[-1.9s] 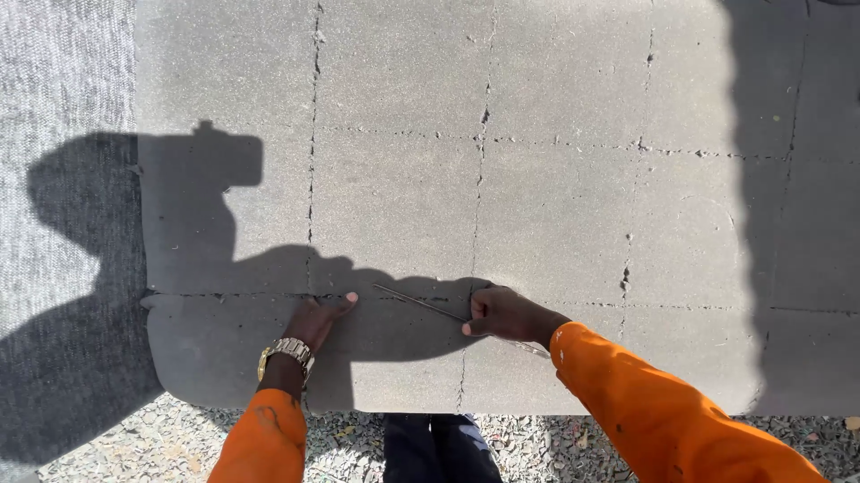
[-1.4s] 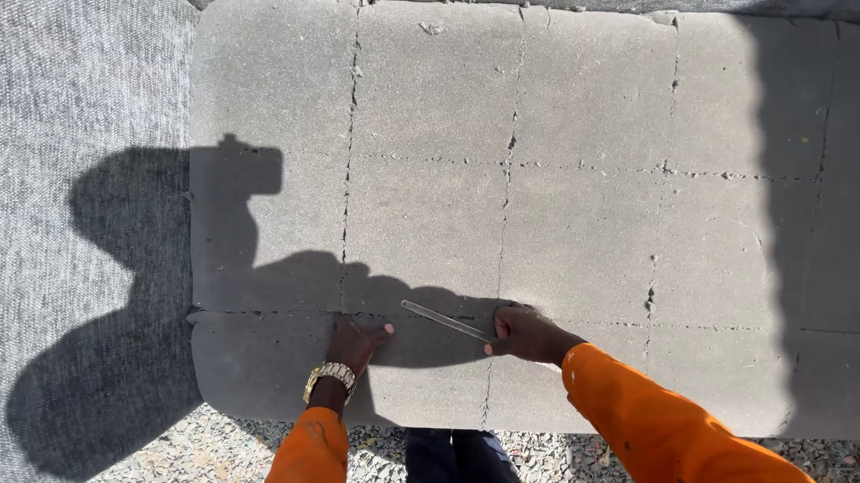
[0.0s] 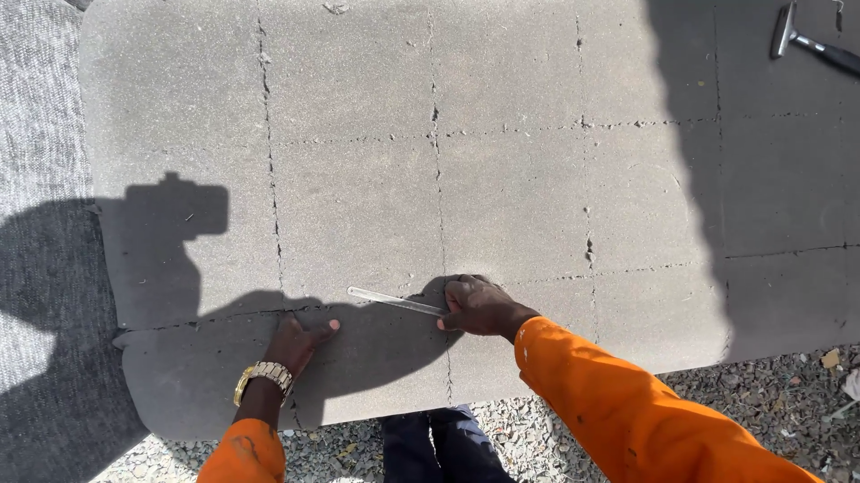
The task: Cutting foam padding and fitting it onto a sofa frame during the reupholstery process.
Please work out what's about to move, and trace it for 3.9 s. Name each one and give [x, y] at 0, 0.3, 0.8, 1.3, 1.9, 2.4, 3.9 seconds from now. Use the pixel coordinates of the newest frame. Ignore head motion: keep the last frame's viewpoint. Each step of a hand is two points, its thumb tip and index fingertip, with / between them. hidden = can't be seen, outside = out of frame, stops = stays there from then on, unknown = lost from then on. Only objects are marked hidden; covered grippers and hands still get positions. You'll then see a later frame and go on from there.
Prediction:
left hand: [339, 328]/[311, 342] [343, 329]/[315, 344] [341, 315]/[320, 346] [337, 291]/[279, 314] [334, 309]/[287, 315] [283, 315]/[285, 326] [361, 355]/[334, 310]
right hand: [437, 326]/[458, 316] [436, 327]/[457, 316] [438, 326]/[458, 314] [438, 325]/[457, 314] [438, 325]/[457, 316] [436, 322]/[457, 315] [452, 317]/[440, 302]

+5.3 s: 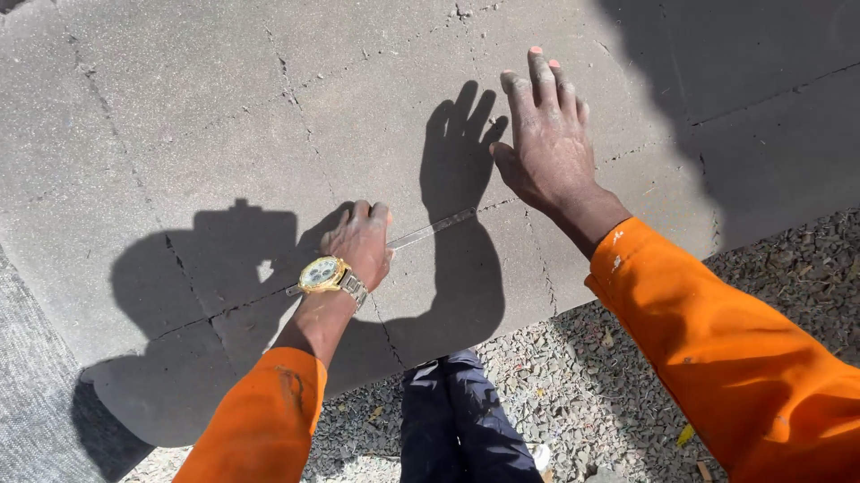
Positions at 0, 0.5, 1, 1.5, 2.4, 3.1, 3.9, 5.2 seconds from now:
thin metal hacksaw blade: [390, 246] [409, 277] [518, 155] [597, 10] outside stops
left hand: [388, 256]/[382, 222] [405, 298]/[414, 279] [371, 254]/[377, 203] [451, 127]/[433, 58] outside outside outside outside
right hand: [501, 154]/[507, 82] [445, 298]/[433, 264] [539, 195]/[529, 174] [607, 38]/[615, 56] outside outside outside outside

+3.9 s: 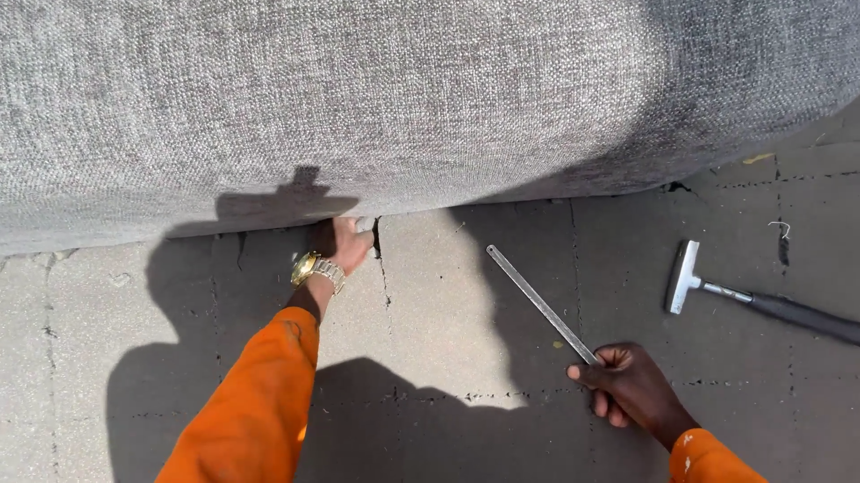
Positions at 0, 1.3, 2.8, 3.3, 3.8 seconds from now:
left hand: [369, 243]/[364, 220] [378, 239]/[359, 217] [320, 222]/[291, 179] [303, 247]/[269, 207] [298, 252]/[267, 226]

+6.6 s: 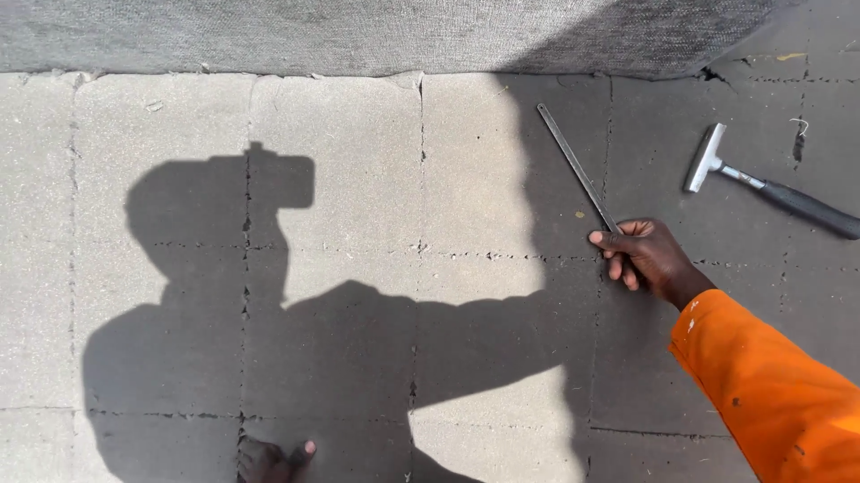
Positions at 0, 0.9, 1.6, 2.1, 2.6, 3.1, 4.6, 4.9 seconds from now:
thin metal hacksaw blade: [595, 204] [519, 390] [508, 393] [511, 421] [563, 466] [596, 462] [519, 410] [520, 404]
left hand: [316, 433]/[276, 454] [286, 457]/[250, 423] outside/[314, 455] [425, 454]/[414, 391] [450, 465]/[449, 408] [438, 440]/[439, 391] [514, 468]/[508, 415] [510, 464]/[507, 414]
right hand: [591, 235]/[611, 255] [510, 450]/[527, 409] [505, 462]/[517, 416] [519, 474]/[535, 428] outside outside [529, 465]/[530, 425] [533, 456]/[533, 406]

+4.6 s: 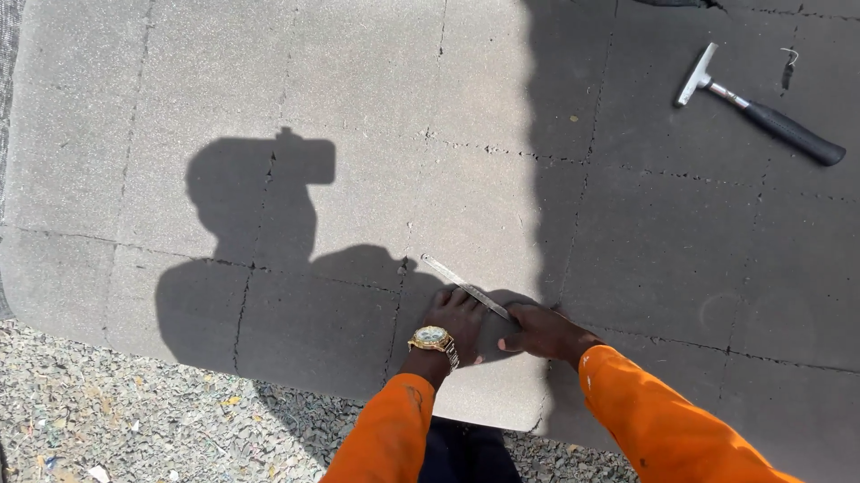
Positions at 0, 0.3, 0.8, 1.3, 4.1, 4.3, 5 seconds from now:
thin metal hacksaw blade: [492, 305] [492, 306] [496, 314] [505, 329] hidden [738, 356] [519, 393]
left hand: [480, 358]/[481, 313] [478, 356]/[481, 313] [481, 348]/[487, 312] [452, 361]/[421, 302] [407, 316]/[409, 308] [406, 309]/[408, 304] [405, 406]/[423, 364]
right hand: [492, 345]/[500, 325] [498, 344]/[507, 313] [508, 335]/[507, 315] [545, 346]/[555, 365] unknown

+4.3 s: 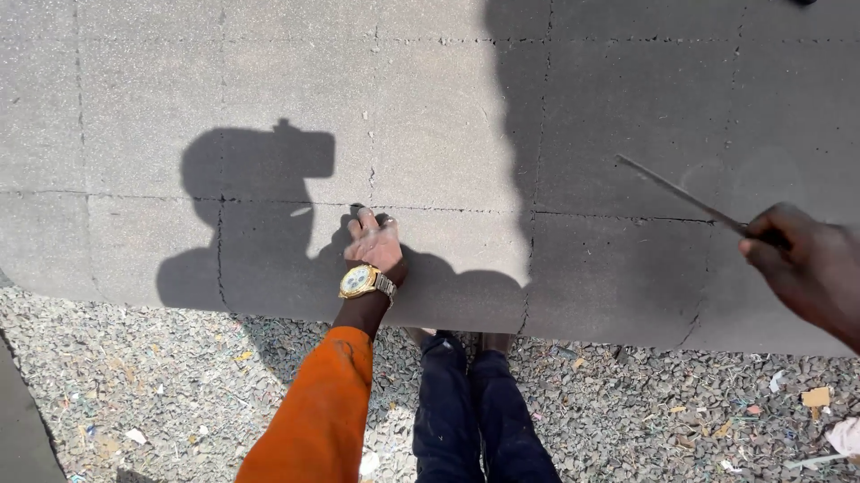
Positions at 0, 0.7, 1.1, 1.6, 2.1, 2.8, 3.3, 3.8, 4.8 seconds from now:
thin metal hacksaw blade: [719, 216] [484, 261] [410, 262] [460, 252] [471, 258] [491, 124] hidden hidden hidden
left hand: [389, 235]/[391, 230] [385, 309]/[404, 276] [388, 255]/[459, 207] [466, 254]/[439, 243] [459, 256]/[464, 238] outside outside outside outside
right hand: [693, 252]/[711, 250] [489, 297]/[499, 264] [425, 224]/[426, 193] [601, 248]/[624, 205] [518, 264]/[526, 227] outside outside outside outside

